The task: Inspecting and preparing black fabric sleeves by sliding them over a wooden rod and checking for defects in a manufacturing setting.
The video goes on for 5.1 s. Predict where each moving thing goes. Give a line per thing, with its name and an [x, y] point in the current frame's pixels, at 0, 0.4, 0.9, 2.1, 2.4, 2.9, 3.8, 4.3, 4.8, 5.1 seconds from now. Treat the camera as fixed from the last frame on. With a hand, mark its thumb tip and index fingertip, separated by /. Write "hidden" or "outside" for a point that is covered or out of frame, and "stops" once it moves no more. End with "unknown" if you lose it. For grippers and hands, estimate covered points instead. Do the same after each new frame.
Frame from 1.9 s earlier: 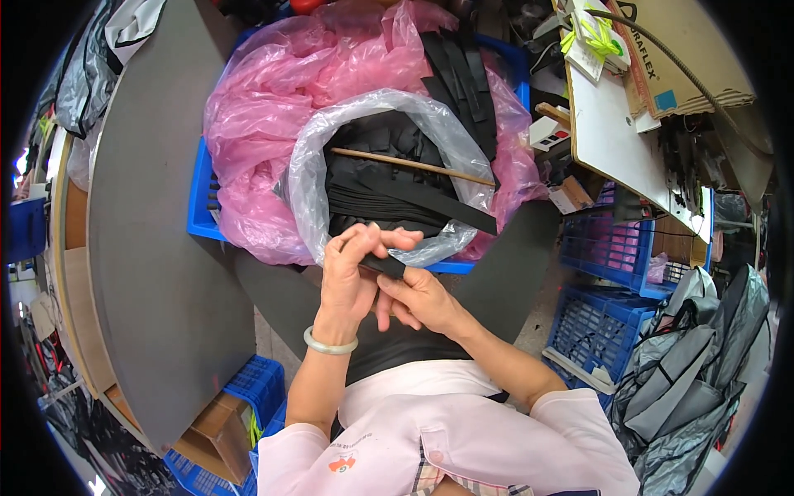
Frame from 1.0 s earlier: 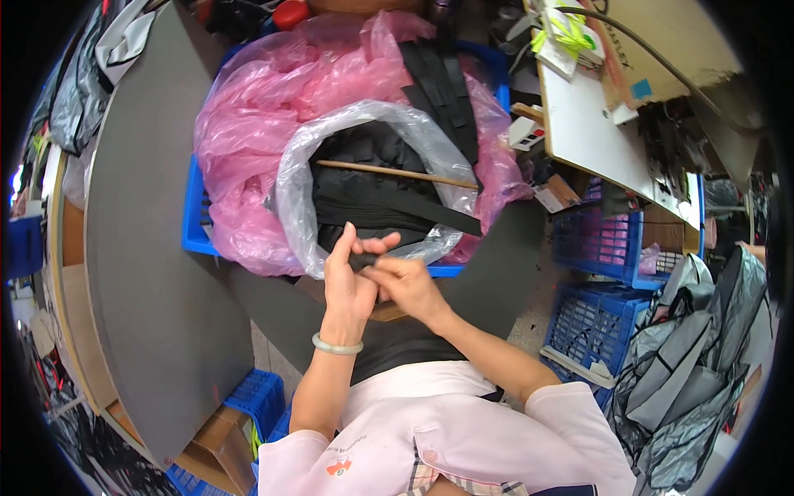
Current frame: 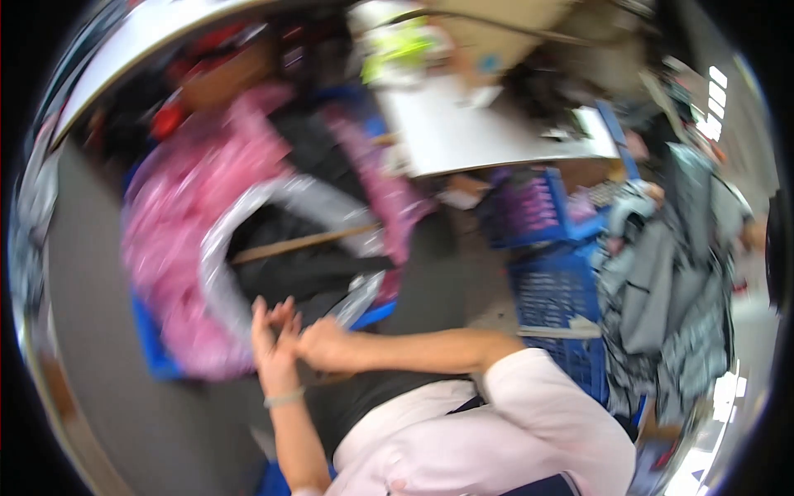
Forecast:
wooden rod: [305, 242] [305, 242] [298, 246] [275, 344] [263, 330] [298, 271] [300, 248] stops
black fabric sleeve: [280, 332] [271, 329] [260, 325] [198, 356] [192, 349] [208, 356] [289, 346] [260, 318] [258, 294] [255, 307]
left hand: [261, 302]/[272, 316] [273, 296]/[280, 322] [234, 306]/[251, 320] [208, 330]/[237, 349] [200, 333]/[225, 346] [222, 342]/[223, 333] [278, 335]/[294, 321] [257, 304]/[261, 296] [273, 291]/[271, 291] [268, 295]/[271, 297]
right hand: [307, 350]/[293, 338] [310, 343]/[300, 330] [331, 246]/[332, 236] [340, 354]/[331, 345] [333, 355]/[322, 342] [349, 260]/[346, 251] [305, 323]/[309, 326] [286, 286]/[281, 270] [292, 286]/[287, 271] [280, 284]/[292, 282]

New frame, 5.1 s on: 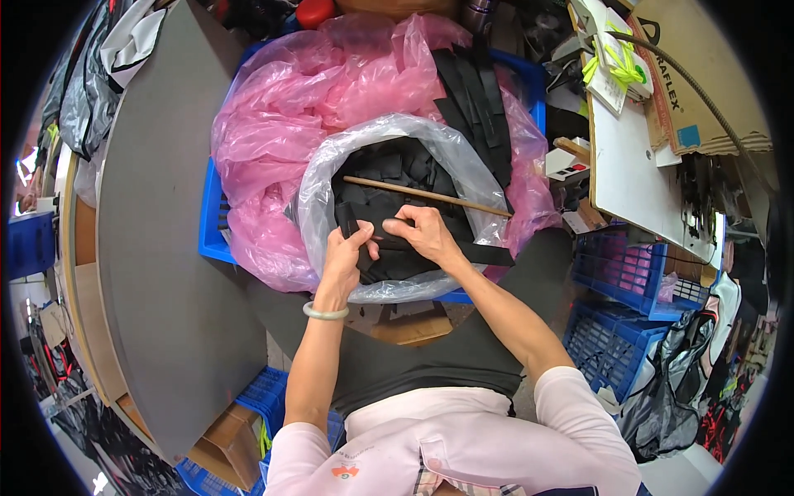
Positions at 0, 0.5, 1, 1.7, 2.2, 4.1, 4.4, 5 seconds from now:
black fabric sleeve: [351, 233] [348, 268] [363, 290] [355, 288] [355, 281] [368, 267] [404, 311] [426, 299]
long black strap: [447, 247] [422, 250] [423, 278] [407, 296] [410, 288] [389, 281] [397, 296] [426, 280]
left hand: [372, 228]/[372, 231] [378, 262]/[379, 267] [390, 282]/[392, 280] [354, 256]/[373, 254] [366, 271]/[370, 252] [379, 245]/[386, 253] [371, 255]/[385, 266] [462, 312]/[467, 309]
right hand: [390, 223]/[402, 225] [434, 248]/[437, 263] [423, 310]/[433, 279] [420, 319]/[427, 321] [426, 305]/[438, 309] [404, 313]/[405, 293] [422, 345]/[423, 318] [438, 272]/[436, 265]

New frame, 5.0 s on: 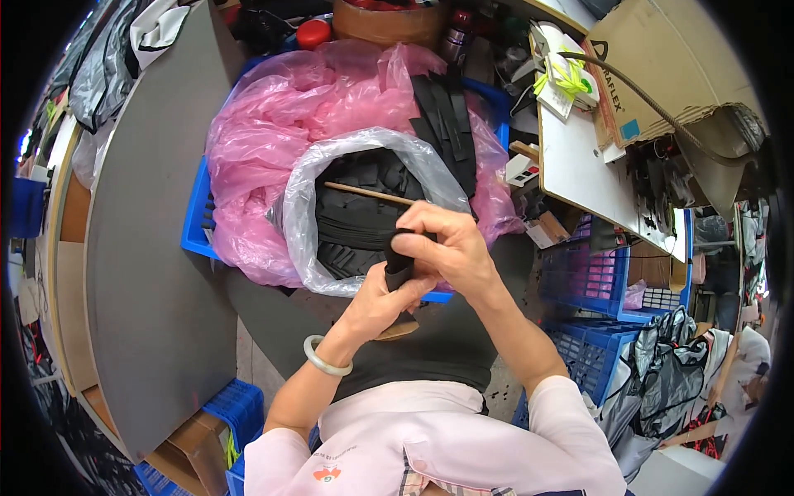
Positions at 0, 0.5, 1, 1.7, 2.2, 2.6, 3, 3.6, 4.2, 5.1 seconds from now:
black fabric sleeve: [398, 267] [406, 257] [411, 230] hidden hidden hidden hidden hidden hidden hidden
long black strap: [398, 258] [408, 244] [410, 224] hidden hidden hidden hidden hidden hidden hidden
black fabric sleeve: hidden hidden hidden hidden hidden [363, 267] [386, 263] [385, 278] [403, 291] [429, 268]
left hand: [430, 280]/[435, 282] [425, 269]/[434, 273] [420, 247]/[427, 256] [326, 226]/[318, 222] [316, 254]/[316, 253] [318, 277]/[321, 277] [360, 272]/[369, 278] [381, 282]/[375, 290] [394, 283]/[400, 276] [416, 276]/[416, 264]
right hand: [410, 239]/[407, 233] [396, 252]/[397, 249] [412, 203]/[411, 204] [386, 205]/[386, 201] [360, 266]/[367, 264] [369, 268]/[370, 267] [418, 267]/[416, 270] [420, 308]/[417, 288] [421, 287]/[413, 274] [440, 271]/[439, 257]

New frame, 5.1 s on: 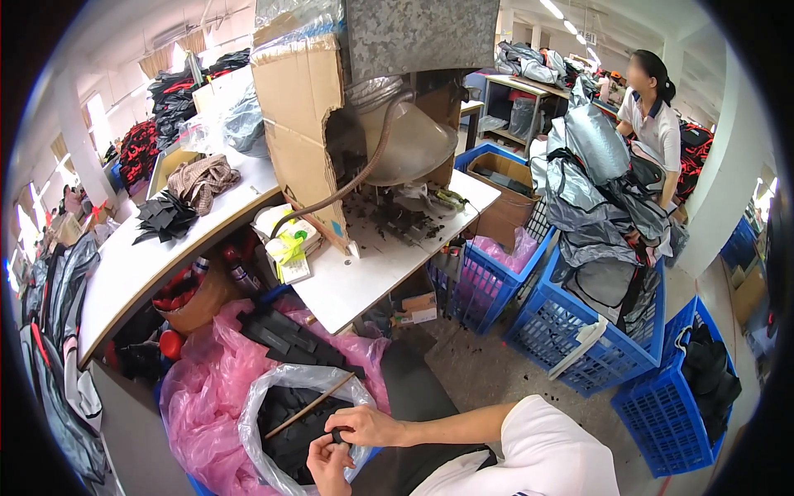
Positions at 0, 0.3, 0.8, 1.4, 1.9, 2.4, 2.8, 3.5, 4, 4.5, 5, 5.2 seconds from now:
black fabric sleeve: [339, 435] [336, 444] [330, 443] [346, 464] [315, 426] [302, 436] [316, 446] [321, 461] [313, 463] [316, 465] [318, 472] [309, 466]
left hand: [338, 446]/[333, 439] [330, 446]/[328, 442] [330, 440]/[329, 436] [337, 455]/[344, 456] [324, 441]/[323, 437] [309, 451]/[314, 445] [310, 449]/[322, 455] [312, 466]/[322, 470] [314, 471]/[320, 473] [310, 472]/[315, 468] [314, 475]/[319, 469] [304, 478]/[300, 466]
right hand: [344, 431]/[335, 425] [343, 432]/[341, 428] [336, 437]/[337, 433] [339, 452]/[343, 454] [329, 431]/[324, 428] [315, 436]/[308, 426] [320, 443]/[305, 430] [320, 455]/[312, 441] [319, 457]/[309, 453] [323, 467]/[322, 460] [315, 467]/[316, 459] [319, 453]/[310, 442]

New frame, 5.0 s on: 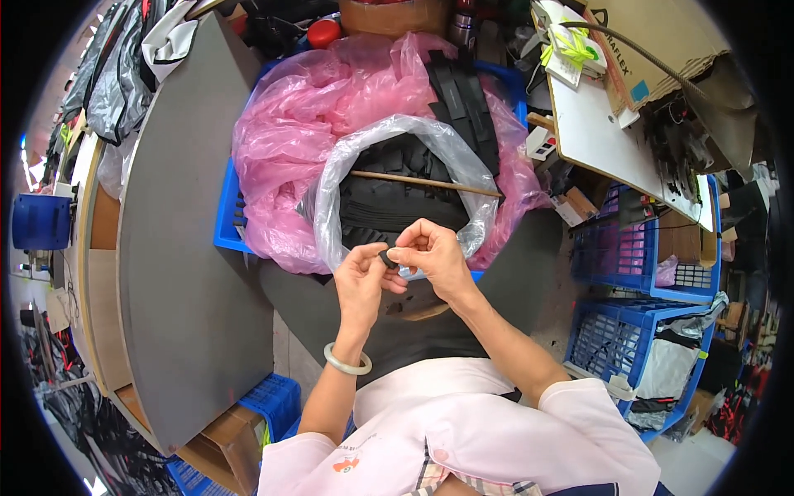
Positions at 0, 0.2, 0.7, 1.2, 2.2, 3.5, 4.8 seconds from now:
black fabric sleeve: [390, 257] [388, 244] [393, 246] [391, 246] [400, 276] [390, 260] [366, 269]
left hand: [381, 255]/[391, 254] [368, 251]/[377, 235] [363, 259]/[371, 243] [360, 260]/[368, 243] [369, 265]/[381, 257] [383, 229]/[400, 245] [358, 229]/[361, 256]
right hand: [396, 250]/[405, 244] [414, 240]/[416, 222] [435, 238]/[428, 231] [427, 243]/[428, 235] [405, 286]/[404, 284] [382, 272]/[388, 293] [392, 294]/[382, 282]

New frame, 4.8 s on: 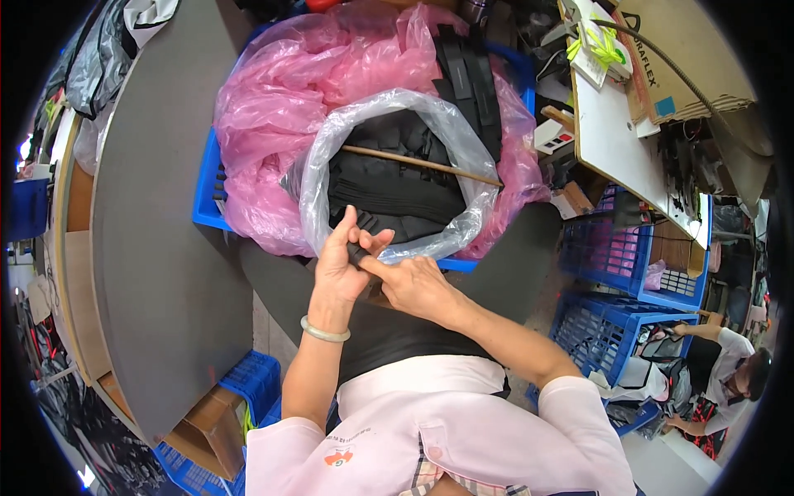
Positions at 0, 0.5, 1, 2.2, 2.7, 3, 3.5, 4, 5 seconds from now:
wooden rod: [423, 164] [423, 164] [423, 164] [415, 166] [384, 234] [324, 241] [321, 230] [313, 205] [349, 203]
black fabric sleeve: [359, 254] [342, 247] [358, 253] [311, 191] [296, 199] [232, 193] [200, 194] [207, 177] [234, 177]
left hand: [352, 210]/[354, 240] [333, 211]/[335, 235] [358, 222]/[356, 250] [294, 169]/[311, 185] [289, 170]/[299, 196] [222, 161]/[245, 203] [226, 158]/[227, 214] [249, 148]/[262, 200] [232, 167]/[286, 164]
right hand: [385, 283]/[375, 269] [390, 270]/[357, 246] [369, 275]/[363, 259] [467, 195]/[475, 189] [454, 271]/[457, 263] [422, 305]/[418, 308] [422, 296]/[420, 299] [413, 268]/[414, 263] [443, 238]/[443, 237]

